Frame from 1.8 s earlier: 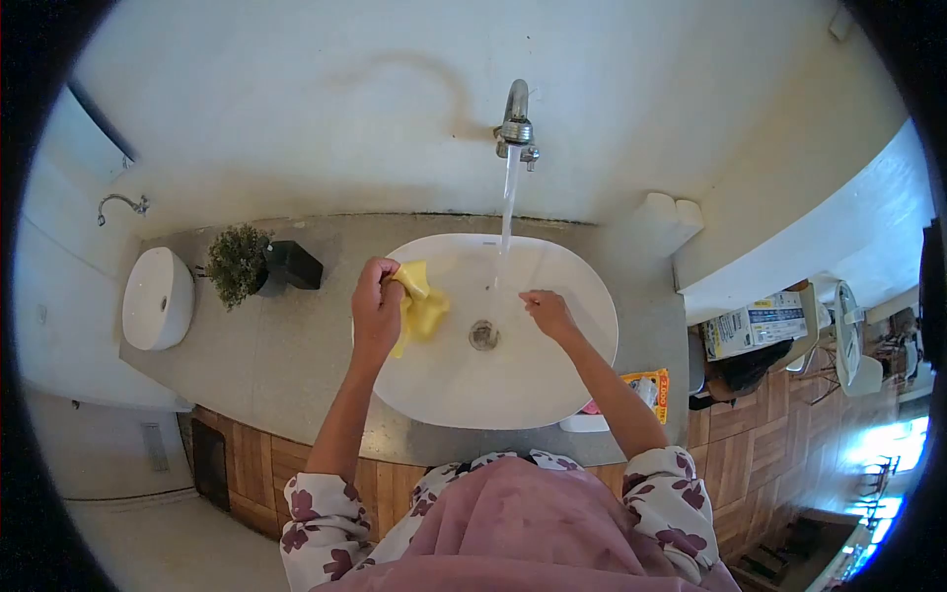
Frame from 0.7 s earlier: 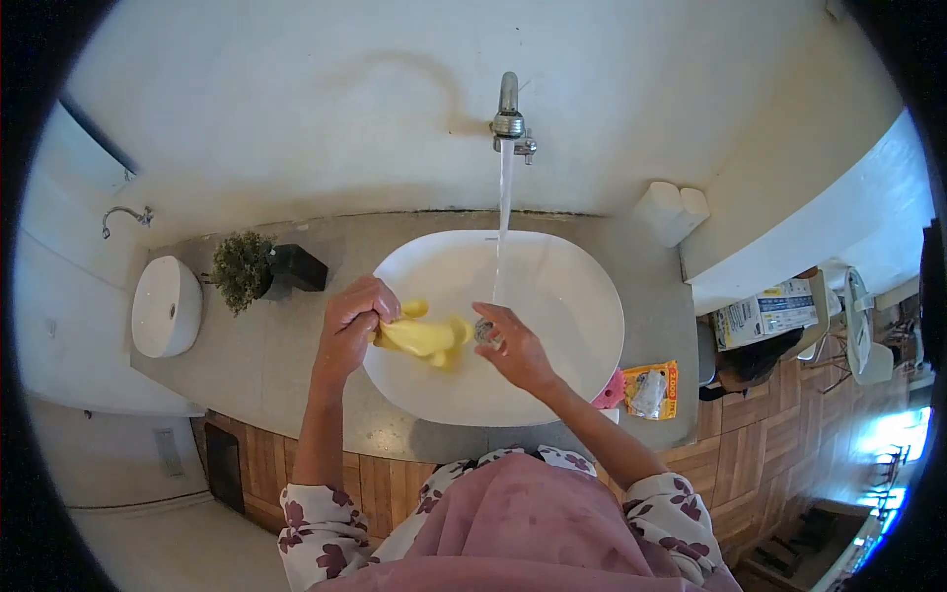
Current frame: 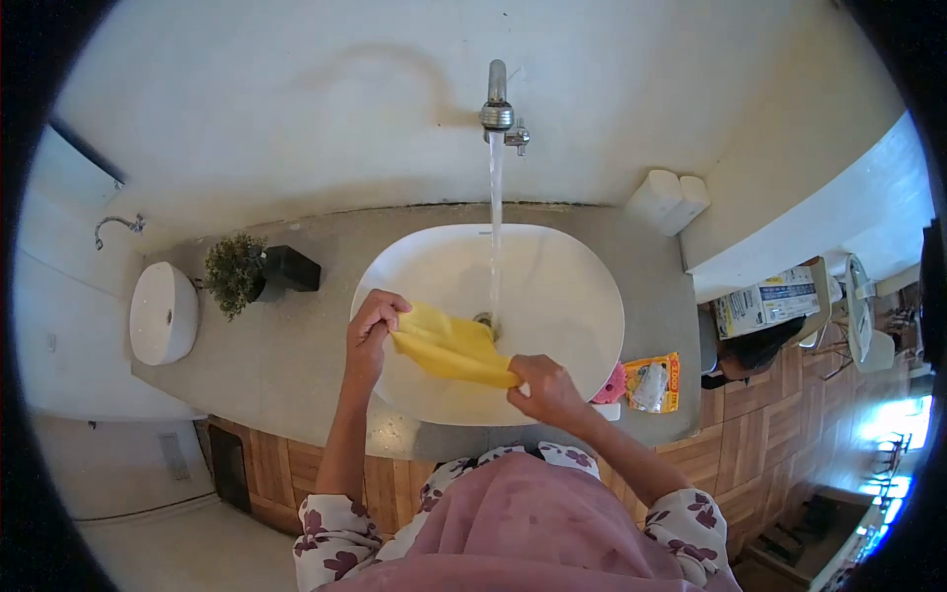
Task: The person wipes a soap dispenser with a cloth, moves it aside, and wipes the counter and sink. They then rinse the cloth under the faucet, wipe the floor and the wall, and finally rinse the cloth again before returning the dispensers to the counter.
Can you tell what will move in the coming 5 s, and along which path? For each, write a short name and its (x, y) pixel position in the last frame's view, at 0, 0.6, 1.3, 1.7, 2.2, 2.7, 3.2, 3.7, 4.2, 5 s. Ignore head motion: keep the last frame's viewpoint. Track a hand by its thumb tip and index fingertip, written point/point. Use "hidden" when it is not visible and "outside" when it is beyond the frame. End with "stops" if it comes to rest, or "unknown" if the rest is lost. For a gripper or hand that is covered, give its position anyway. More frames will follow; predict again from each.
yellow cloth: (450, 348) (510, 386) (384, 339) (371, 337) (390, 315) (385, 316) (386, 325) (380, 315) (385, 317) (452, 335)
left hand: (390, 326)/(389, 328) (510, 385)/(499, 373) (379, 349)/(377, 333) (355, 336)/(355, 329) (380, 316)/(376, 316) (375, 303)/(370, 295) (366, 316)/(356, 302) (363, 308)/(354, 297) (374, 306)/(364, 293) (433, 358)/(412, 298)
right hand: (514, 389)/(514, 371) (534, 372)/(518, 356) (456, 274)/(448, 278) (473, 294)/(466, 296) (551, 331)/(543, 327) (559, 237)/(567, 240) (505, 137)/(516, 115) (510, 119)/(510, 140) (507, 118)/(512, 135) (472, 275)/(466, 253)

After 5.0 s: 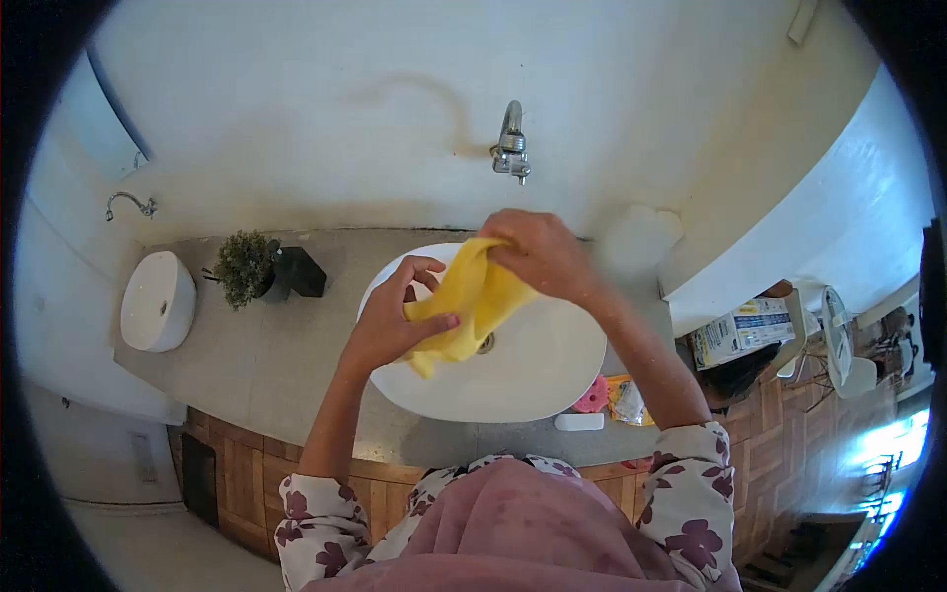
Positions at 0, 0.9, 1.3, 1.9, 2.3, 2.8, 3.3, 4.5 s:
yellow cloth: (471, 300) (492, 275) (470, 282) (487, 300) (500, 269) (490, 315) (500, 313) (491, 327)
left hand: (454, 320)/(439, 271) (348, 219)/(351, 221) (348, 229)/(324, 257) (463, 208)/(468, 222) (501, 315)/(460, 253) (498, 312)/(480, 245) (515, 343)/(492, 301) (506, 340)/(501, 337)
right hand: (491, 252)/(488, 234) (591, 242)/(617, 226) (609, 224)/(620, 213) (477, 253)/(500, 231) (508, 237)/(516, 227) (511, 337)/(537, 283) (490, 312)/(500, 293) (482, 297)/(482, 294)

